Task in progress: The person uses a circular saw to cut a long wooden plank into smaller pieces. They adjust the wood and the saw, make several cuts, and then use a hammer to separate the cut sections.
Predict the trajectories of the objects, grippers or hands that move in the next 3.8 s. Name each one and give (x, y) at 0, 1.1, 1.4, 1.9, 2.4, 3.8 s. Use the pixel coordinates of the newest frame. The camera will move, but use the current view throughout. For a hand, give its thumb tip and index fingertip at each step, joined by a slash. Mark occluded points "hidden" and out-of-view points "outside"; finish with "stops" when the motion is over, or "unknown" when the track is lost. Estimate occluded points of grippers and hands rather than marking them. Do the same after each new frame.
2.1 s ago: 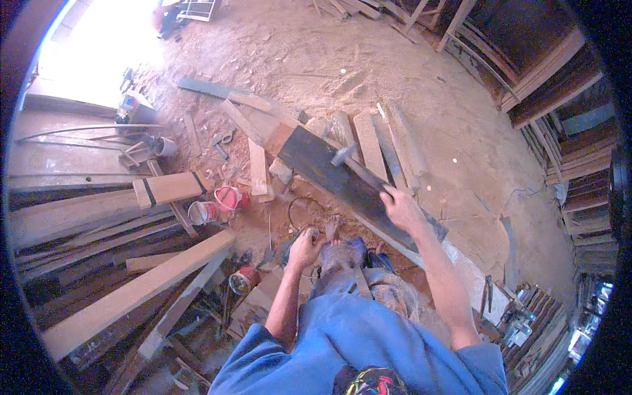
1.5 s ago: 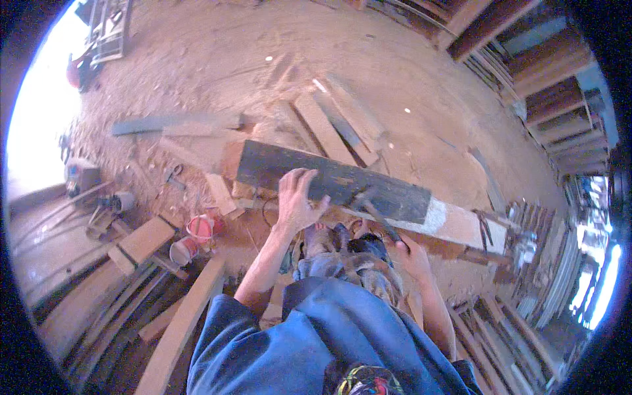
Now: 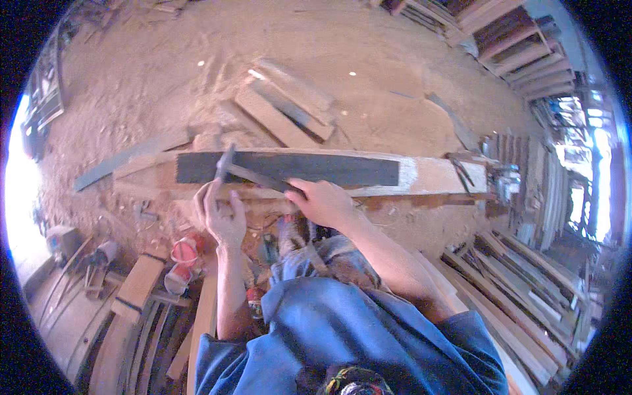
hammer: (253, 176) (351, 167) (223, 169) (368, 204) (407, 219) (220, 167)
left hand: (233, 193)/(218, 179) (219, 164)/(212, 152) (191, 202)/(185, 196) (218, 178)/(190, 164) (310, 183)/(317, 148) (187, 192)/(179, 189)
right hand: (290, 194)/(293, 182) (379, 192)/(381, 182) (257, 184)/(259, 174) (384, 229)/(388, 222) (405, 245)/(407, 245) (255, 185)/(256, 171)

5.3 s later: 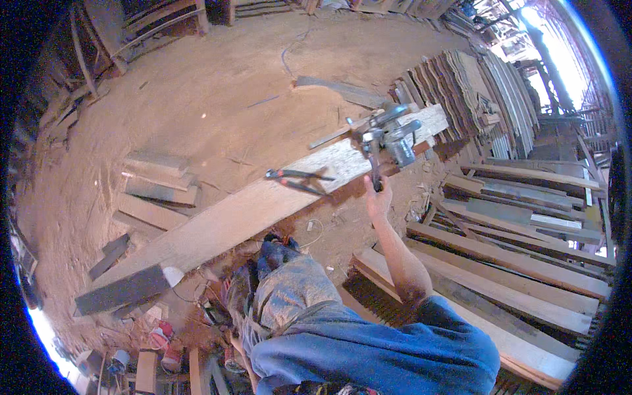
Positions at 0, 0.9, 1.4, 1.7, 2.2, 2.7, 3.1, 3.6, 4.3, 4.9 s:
hammer: (375, 166) (430, 137) hidden hidden hidden hidden hidden hidden hidden hidden
teal electric planer: (215, 314) (215, 314) (215, 314) (215, 314) (215, 314) (215, 314) (215, 314) (215, 314) (215, 314) (225, 305)
small white wax stick: hidden hidden hidden hidden hidden (273, 351) (273, 351) (273, 351) (238, 334) (223, 312)
left hand: (233, 318)/(232, 316) (226, 334)/(223, 333) (245, 316)/(240, 317) (266, 306)/(263, 307) (309, 284)/(314, 284) (304, 288)/(308, 289) (303, 291)/(308, 291) (295, 300)/(301, 300) (299, 309)/(307, 306) (296, 317)/(301, 313)
right hand: (367, 182)/(375, 180) (417, 155)/(420, 154) (371, 228)/(369, 226) (345, 216)/(343, 212) (348, 228)/(347, 222) (328, 236)/(326, 230) (293, 277)/(291, 273) (273, 318)/(268, 318) (240, 328)/(239, 324) (225, 308)/(221, 300)

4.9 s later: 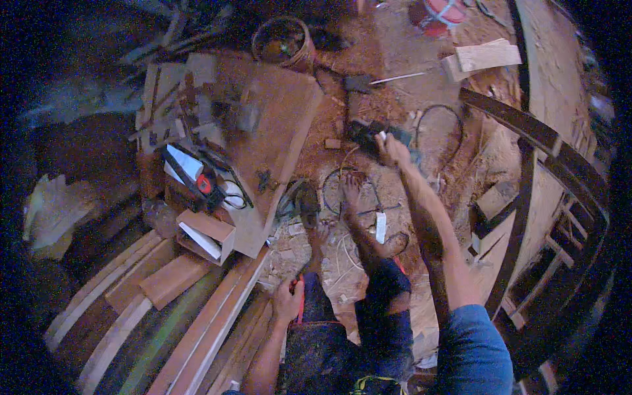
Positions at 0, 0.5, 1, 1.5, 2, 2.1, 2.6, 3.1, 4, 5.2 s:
teal electric planer: (380, 139) (435, 306) outside (475, 390) (470, 393) (470, 393) (470, 393) (468, 393) (467, 387) (453, 377)
small white wax stick: (382, 135) (470, 335) outside outside outside outside outside outside outside outside
left hand: (301, 283)/(296, 282) (304, 314)/(289, 299) unknown
right hand: (380, 139)/(389, 141) (464, 318)/(452, 307) outside outside/(473, 394) (433, 394)/outside (420, 393)/outside outside outside/(378, 392) outside outside

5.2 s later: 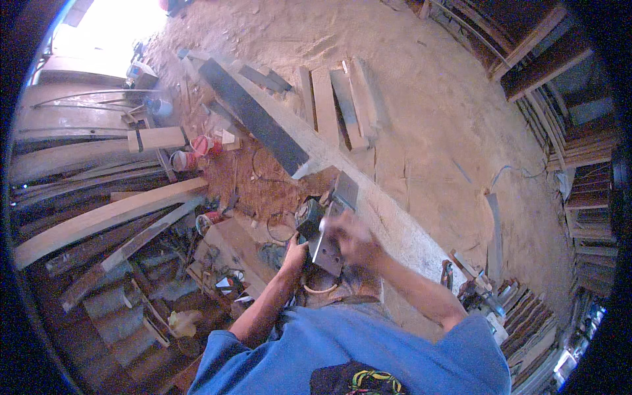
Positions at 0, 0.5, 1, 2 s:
teal electric planer: (326, 224) (327, 224) (326, 229) (354, 221)
small white wax stick: (324, 225) (349, 219) (346, 177) (428, 256)
left hand: (313, 241)/(303, 228) (310, 243)/(302, 229) (309, 246)/(299, 233) (341, 223)/(340, 218)
right hand: (339, 227)/(332, 220) (350, 229)/(347, 224) (349, 187)/(348, 183) (418, 256)/(428, 252)

